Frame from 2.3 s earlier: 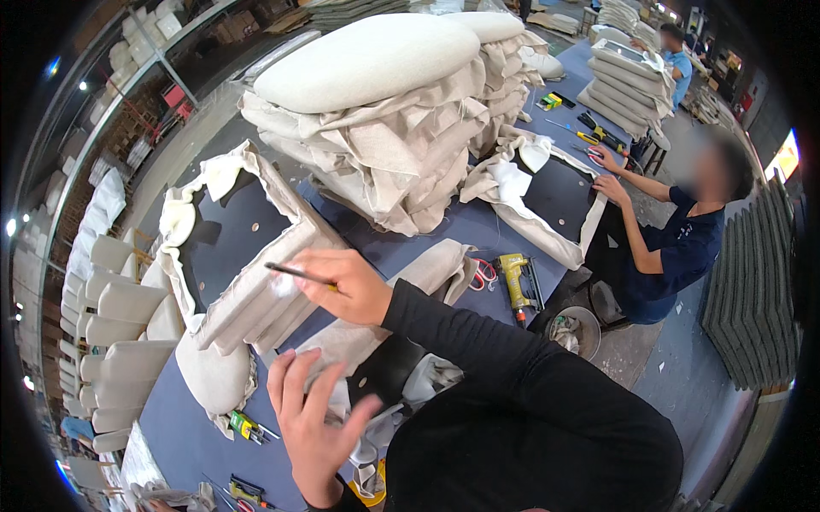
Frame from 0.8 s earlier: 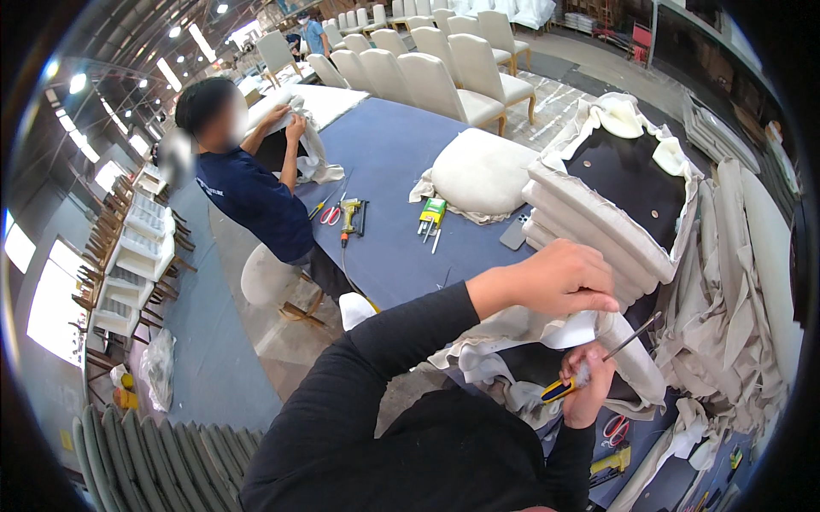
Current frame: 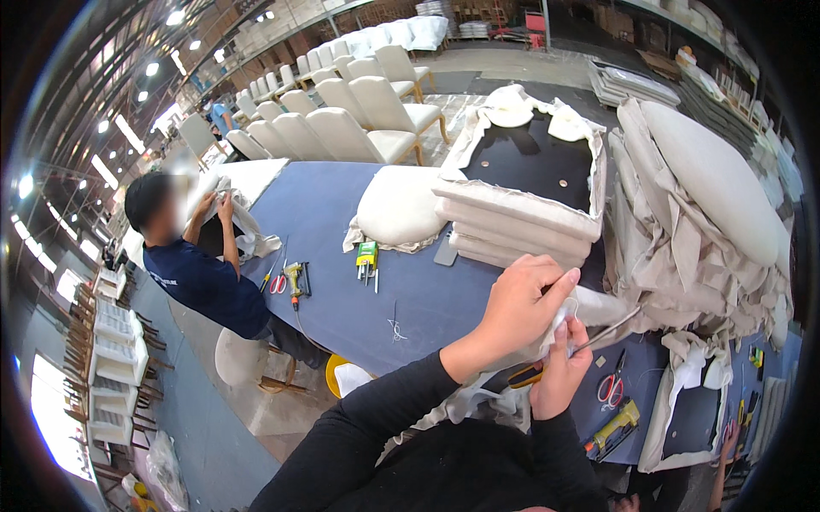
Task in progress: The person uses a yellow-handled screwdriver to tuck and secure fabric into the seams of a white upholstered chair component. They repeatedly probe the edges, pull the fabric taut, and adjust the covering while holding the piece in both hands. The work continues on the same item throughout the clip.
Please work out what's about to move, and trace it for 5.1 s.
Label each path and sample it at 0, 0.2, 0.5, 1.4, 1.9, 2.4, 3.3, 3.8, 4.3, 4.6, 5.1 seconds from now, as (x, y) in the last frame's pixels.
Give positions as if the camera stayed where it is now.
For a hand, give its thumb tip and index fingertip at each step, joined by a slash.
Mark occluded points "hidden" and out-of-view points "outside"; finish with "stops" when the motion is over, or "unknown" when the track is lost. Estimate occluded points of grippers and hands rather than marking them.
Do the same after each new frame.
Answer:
yellow-handled screwdriver: (564, 356) (570, 352) (568, 357) (561, 345) (585, 371) (528, 392) (536, 364) (540, 377) (532, 369) (528, 367) (535, 392)
beige upholstered chair seat: (532, 358) (528, 348) (526, 343) (531, 342) (529, 341) (521, 329) (530, 322) (540, 322) stops
left hand: (573, 275)/(557, 287) (558, 264)/(541, 279) (540, 257)/(525, 277) (529, 314)/(539, 286) (539, 282)/(535, 289) (503, 290)/(506, 277) (510, 274)/(516, 284) (517, 276)/(517, 279) (511, 276)/(511, 280) (505, 289)/(507, 291) (490, 347)/(520, 289)
right hand: (556, 325)/(557, 317) (545, 331)/(543, 330) (537, 330)/(538, 328) (536, 318)/(545, 300) (545, 339)/(557, 325) (518, 394)/(520, 383) (536, 388)/(545, 353) (537, 396)/(548, 365) (526, 392)/(541, 355) (522, 393)/(539, 355) (531, 413)/(546, 383)

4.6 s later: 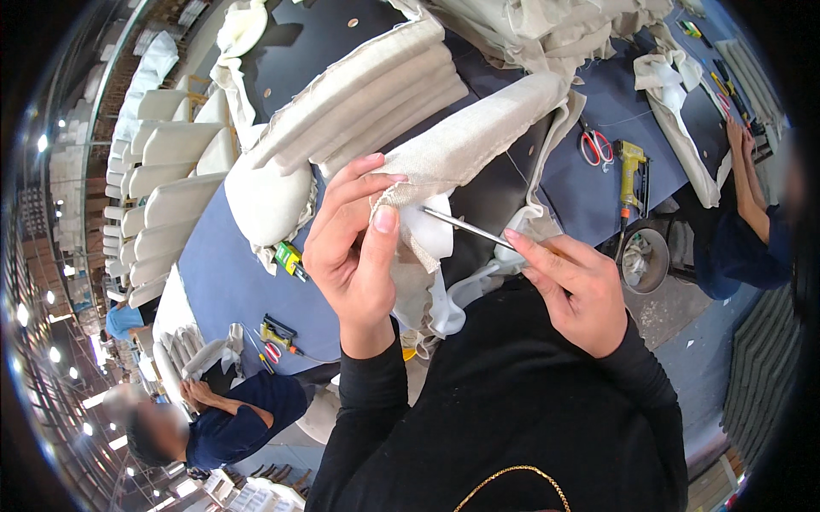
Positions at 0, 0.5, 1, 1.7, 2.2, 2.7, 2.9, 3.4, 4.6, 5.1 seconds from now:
yellow-handled screwdriver: (512, 247) (547, 267) (634, 309) (642, 316) (650, 323) (641, 331) (642, 335) (647, 339) (654, 334) (659, 344)
beige upholstered chair seat: (474, 192) (472, 198) (511, 232) (524, 241) (516, 245) (512, 247) (509, 247) (517, 237) (532, 226) (552, 224)
left hand: (392, 210)/(397, 206) (448, 285)/(407, 190) (508, 329)/(485, 207) (522, 334)/(507, 217) (512, 343)/(500, 226) (520, 348)/(507, 236) (525, 345)/(508, 233) (527, 340)/(518, 240) (521, 347)/(522, 265) (540, 358)/(550, 258)
right hand: (533, 273)/(511, 228) (563, 287)/(550, 252) (631, 325)/(627, 294) (639, 331)/(630, 300) (650, 338)/(643, 306) (637, 346)/(632, 317) (639, 347)/(634, 319) (644, 352)/(640, 321) (656, 351)/(652, 321) (657, 358)/(659, 328)

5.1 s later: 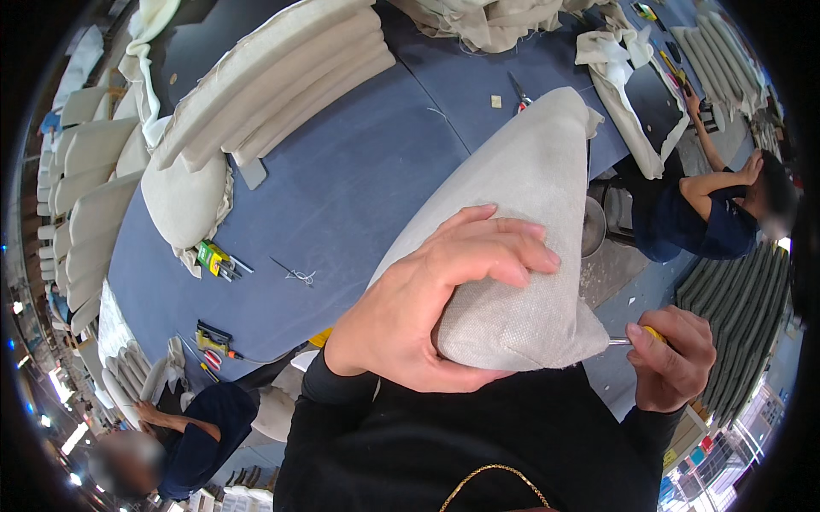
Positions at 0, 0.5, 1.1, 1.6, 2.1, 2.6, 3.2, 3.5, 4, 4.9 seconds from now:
yellow-handled screwdriver: (628, 340) (617, 339) (620, 348) (626, 351) (620, 347) (655, 296) (629, 227) (639, 224) (645, 214) (683, 172)
beige upholstered chair seat: (512, 224) (510, 216) (513, 219) (518, 218) (521, 222) (525, 225) (527, 244) (522, 256) (525, 247) (437, 242)
left hand: (504, 369)/(520, 276) (495, 365)/(499, 325) (497, 364)/(494, 329) (500, 363)/(500, 322) (510, 362)/(520, 322) (499, 364)/(521, 317) (514, 387)/(544, 354) (534, 385)/(585, 310) (567, 351)/(614, 277) (625, 313)/(619, 216)
right hand: (624, 352)/(629, 327) (619, 350)/(620, 325) (621, 357)/(621, 334) (630, 366)/(632, 339) (617, 363)/(621, 335) (626, 312)/(625, 304) (597, 221)/(573, 197) (609, 219)/(586, 195) (617, 206)/(595, 183) (746, 154)/(640, 147)

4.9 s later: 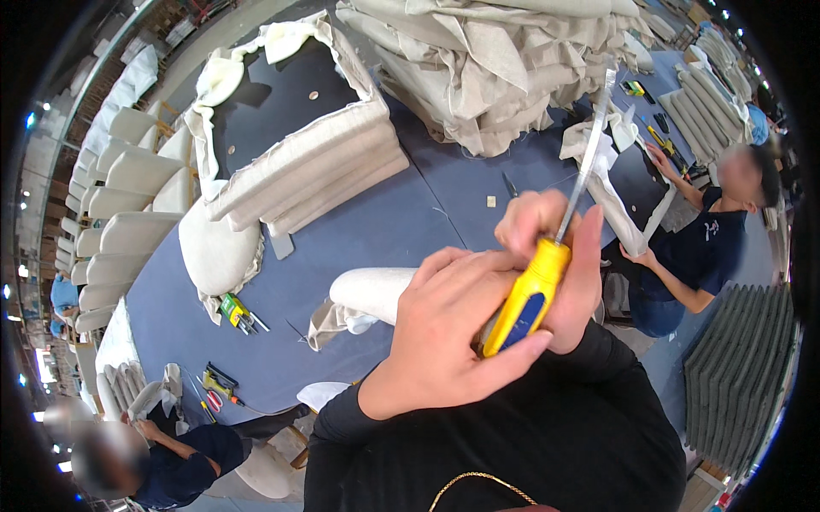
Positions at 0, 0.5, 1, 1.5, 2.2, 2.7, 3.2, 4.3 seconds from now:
yellow-handled screwdriver: (560, 238) (398, 197) (416, 179) (317, 220) (414, 290) (415, 303) (433, 302) (424, 319)
beige upholstered chair seat: (404, 301) (464, 299) (469, 308) (452, 297) (409, 282) (434, 264) (430, 259) (412, 250)
wad of white stuffing: hidden (488, 208) (460, 214) (389, 215) (458, 286) (448, 229) (463, 230) hidden
left hand: (533, 347)/(523, 279) (477, 227)/(457, 205) (453, 209)/(444, 211) (382, 219)/(374, 218) (445, 289)/(438, 287) (431, 314)/(424, 299) (436, 316)/(433, 301) (421, 323)/(421, 318)
right hand: (609, 206)/(517, 229) (500, 169)/(452, 140) (558, 364)/(474, 248) (516, 332)/(504, 301) (442, 236)/(443, 227) (466, 216)/(469, 201) (470, 220)/(468, 204) (515, 269)/(465, 198)

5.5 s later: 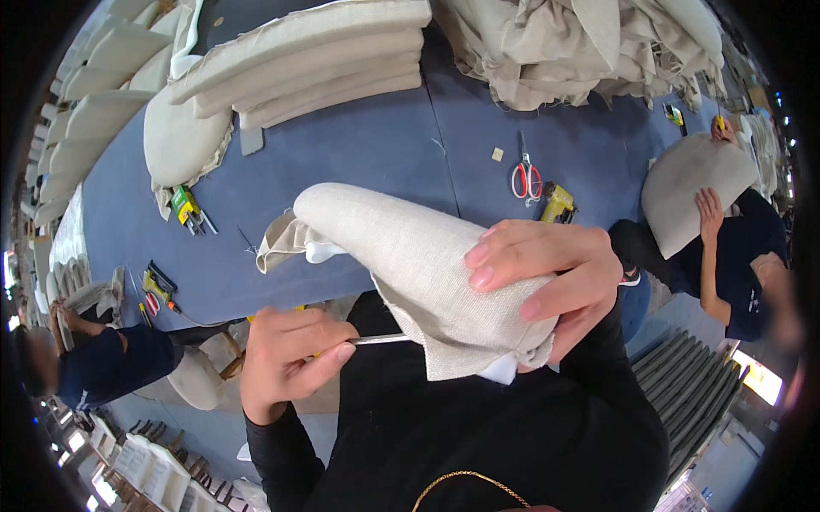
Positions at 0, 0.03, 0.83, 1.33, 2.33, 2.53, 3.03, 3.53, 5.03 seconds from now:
yellow-handled screwdriver: (348, 342) (348, 342) (320, 323) (304, 322) (180, 413) (199, 343) (286, 261) (263, 289) (505, 213)
beige upholstered chair seat: (429, 271) (427, 271) (352, 247) (314, 233) (294, 335) (304, 351) (363, 308) (367, 289) (476, 277)
left hand: (352, 344)/(352, 337) (353, 344)/(353, 337) (317, 339)/(326, 328) (319, 334)/(319, 320) (185, 421)/(185, 386) (211, 330)/(207, 314) (293, 251)/(291, 245) (278, 282)/(272, 260) (461, 381)/(524, 276)
right hand: (523, 362)/(516, 314) (524, 361)/(518, 312) (351, 152)/(323, 81) (298, 73)/(282, 40) (354, 369)/(259, 306) (388, 367)/(282, 321) (459, 346)/(383, 314) (479, 356)/(434, 284) (602, 253)/(528, 208)

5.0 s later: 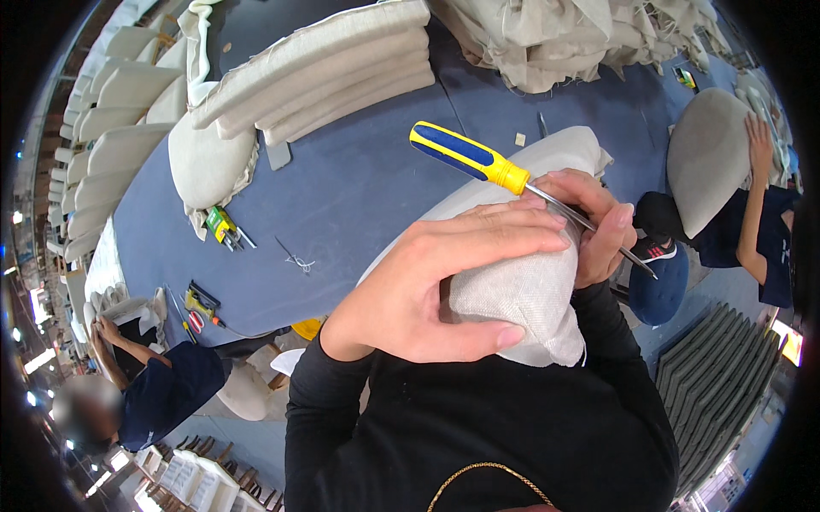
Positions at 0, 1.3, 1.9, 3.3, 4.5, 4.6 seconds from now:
yellow-handled screwdriver: (528, 187) (515, 221) (589, 197) (578, 151) (493, 229) (477, 242)
beige upholstered chair seat: (506, 250) (505, 271) (456, 284) (557, 230) (458, 152) (455, 154)
left hand: (500, 351)/(552, 243) (474, 383)/(500, 329) (494, 400)/(554, 365) (581, 312)/(595, 294) (467, 24)/outside (464, 24)/outside
right hand: (626, 213)/(550, 180) (597, 250)/(536, 211) (614, 203)/(600, 197) (587, 155)/(570, 152) (474, 240)/(475, 236) (458, 254)/(456, 249)

